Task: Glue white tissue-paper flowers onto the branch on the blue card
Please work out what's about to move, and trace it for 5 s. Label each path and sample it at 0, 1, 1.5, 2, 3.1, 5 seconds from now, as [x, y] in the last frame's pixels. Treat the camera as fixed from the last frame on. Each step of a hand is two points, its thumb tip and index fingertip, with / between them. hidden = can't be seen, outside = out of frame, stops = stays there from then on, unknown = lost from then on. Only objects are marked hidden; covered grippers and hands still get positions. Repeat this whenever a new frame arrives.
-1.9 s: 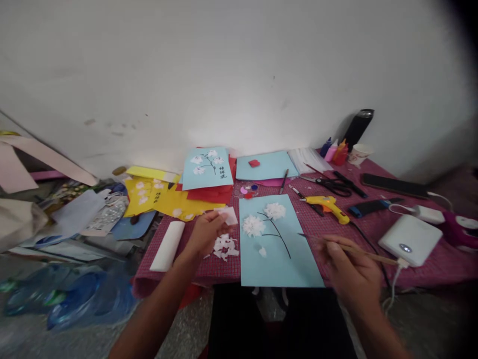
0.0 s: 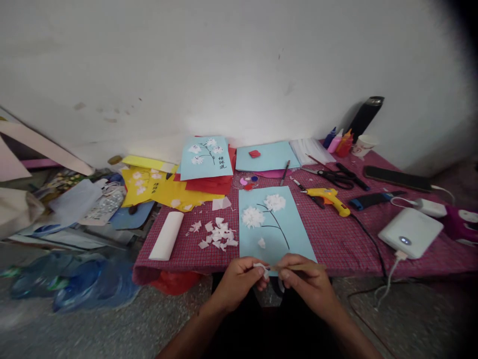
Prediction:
thin wooden stick tool: [294, 267] [286, 273] [287, 272] [288, 272] [284, 273] [307, 241]
white tissue-paper piece: [262, 269] [262, 280] [265, 280] [264, 282] [262, 280] [223, 264]
left hand: [265, 268]/[270, 273] [263, 280]/[269, 295] [264, 283]/[270, 297] [263, 285]/[271, 294] [260, 280]/[267, 283] [221, 266]/[225, 262]
right hand: [282, 270]/[278, 277] [276, 277]/[275, 286] [278, 277]/[278, 289] [275, 276]/[276, 286] [274, 274]/[276, 286] [338, 246]/[313, 234]

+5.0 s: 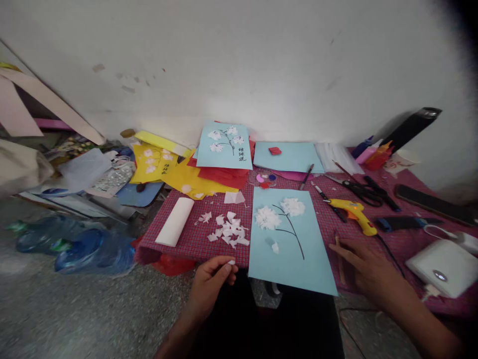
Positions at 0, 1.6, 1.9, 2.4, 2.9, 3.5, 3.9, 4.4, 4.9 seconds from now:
thin wooden stick tool: [340, 259] [358, 276] [358, 276] [358, 276] [358, 276] [358, 276] [358, 276] [358, 276] hidden
yellow hot glue gun: [353, 210] [374, 203] [374, 223] [320, 222] [315, 227] [312, 226] [307, 222] [307, 221] [294, 224]
white tissue-paper piece: [232, 262] [260, 255] [260, 255] [259, 255] [273, 262] [280, 269] [279, 268] [276, 266] hidden
left hand: [231, 264]/[234, 260] [258, 257]/[261, 253] [259, 257]/[262, 254] [257, 256]/[262, 254] [269, 263]/[276, 262] [277, 270]/[284, 271] [275, 268]/[283, 268] [273, 267]/[279, 267] [274, 272]/[280, 271]
right hand: [356, 265]/[330, 247] [370, 219]/[368, 216] [369, 236]/[377, 240] [317, 232]/[328, 229] [316, 239]/[324, 232] [312, 237]/[321, 228] [310, 232]/[319, 225] [308, 231]/[319, 224] [301, 234]/[307, 227]

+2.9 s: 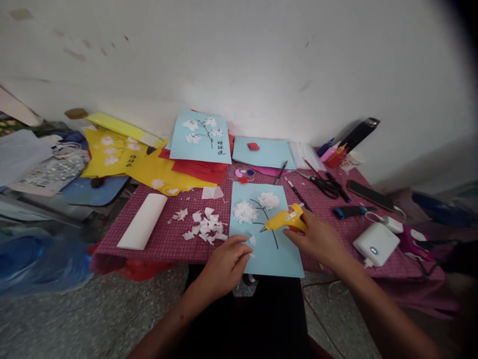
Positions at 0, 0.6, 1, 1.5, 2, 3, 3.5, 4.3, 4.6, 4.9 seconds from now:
yellow hot glue gun: [288, 218] [285, 218] [282, 214] [281, 214] [271, 217] [269, 217] [269, 218] stops
left hand: [247, 257]/[254, 255] [254, 263]/[261, 262] stops
right hand: [288, 229]/[296, 222] [286, 228]/[293, 220] [284, 224]/[291, 216] [282, 223]/[291, 216] [276, 226]/[281, 219] [276, 226]/[280, 221] [276, 225]/[280, 222] stops

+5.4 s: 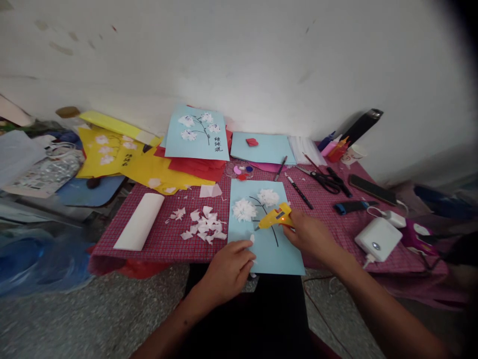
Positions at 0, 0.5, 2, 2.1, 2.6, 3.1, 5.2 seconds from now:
yellow hot glue gun: [278, 215] [284, 220] [302, 227] [302, 227] [302, 228] [302, 230] hidden
left hand: [251, 264]/[257, 261] [251, 263]/[257, 261] [245, 231]/[245, 226] [250, 230]/[249, 224] [247, 230]/[246, 230] [246, 234]/[248, 233] [197, 201]/[201, 198]
right hand: [286, 225]/[290, 223] [292, 229]/[296, 225] [298, 237]/[306, 241] stops

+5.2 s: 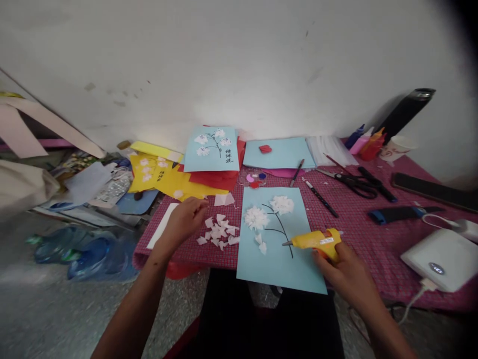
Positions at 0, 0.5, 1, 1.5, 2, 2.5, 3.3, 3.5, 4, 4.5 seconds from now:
yellow hot glue gun: hidden [322, 239] [329, 239] [303, 242] [304, 238] [299, 240] [346, 238] [331, 226] [352, 213] [345, 208]
white tissue-paper piece: [220, 218] [220, 218] [219, 211] [267, 246] [280, 254] [280, 259] [270, 234] [271, 236] [262, 241] [264, 243]
left hand: [207, 209]/[212, 207] [218, 216]/[218, 219] [216, 210]/[216, 213] [267, 246]/[261, 244] [279, 256]/[277, 251] [284, 270]/[284, 263] [266, 230]/[266, 235] [266, 232]/[266, 237] [258, 239]/[259, 244] [261, 239]/[262, 244]

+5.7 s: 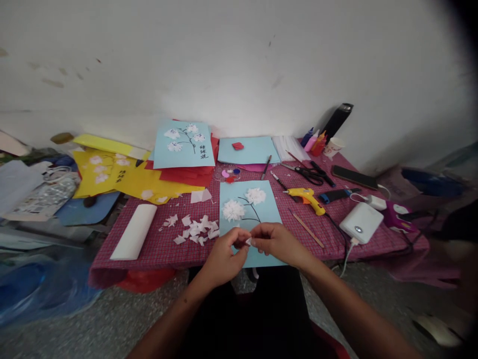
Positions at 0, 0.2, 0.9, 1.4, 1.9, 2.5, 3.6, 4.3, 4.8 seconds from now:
white tissue-paper piece: [249, 241] [248, 242] [249, 240] [248, 226] [242, 223] stops
white tissue-paper piece: hidden hidden hidden hidden hidden hidden [192, 222] [243, 243] [245, 244]
left hand: [247, 247]/[253, 240] [250, 249]/[252, 235] [247, 246]/[249, 235] [232, 246]/[236, 241] [232, 252]/[239, 249] [232, 252]/[238, 249] [193, 223]/[193, 221] [244, 251]/[244, 245] [240, 246]/[242, 245]
right hand: [249, 242]/[250, 243] [250, 242]/[251, 244] [249, 243]/[250, 243] [249, 228]/[251, 232] [244, 224]/[247, 229] [243, 227]/[245, 230] [249, 238]/[249, 234] [244, 243]/[245, 245] [243, 255]/[242, 239]

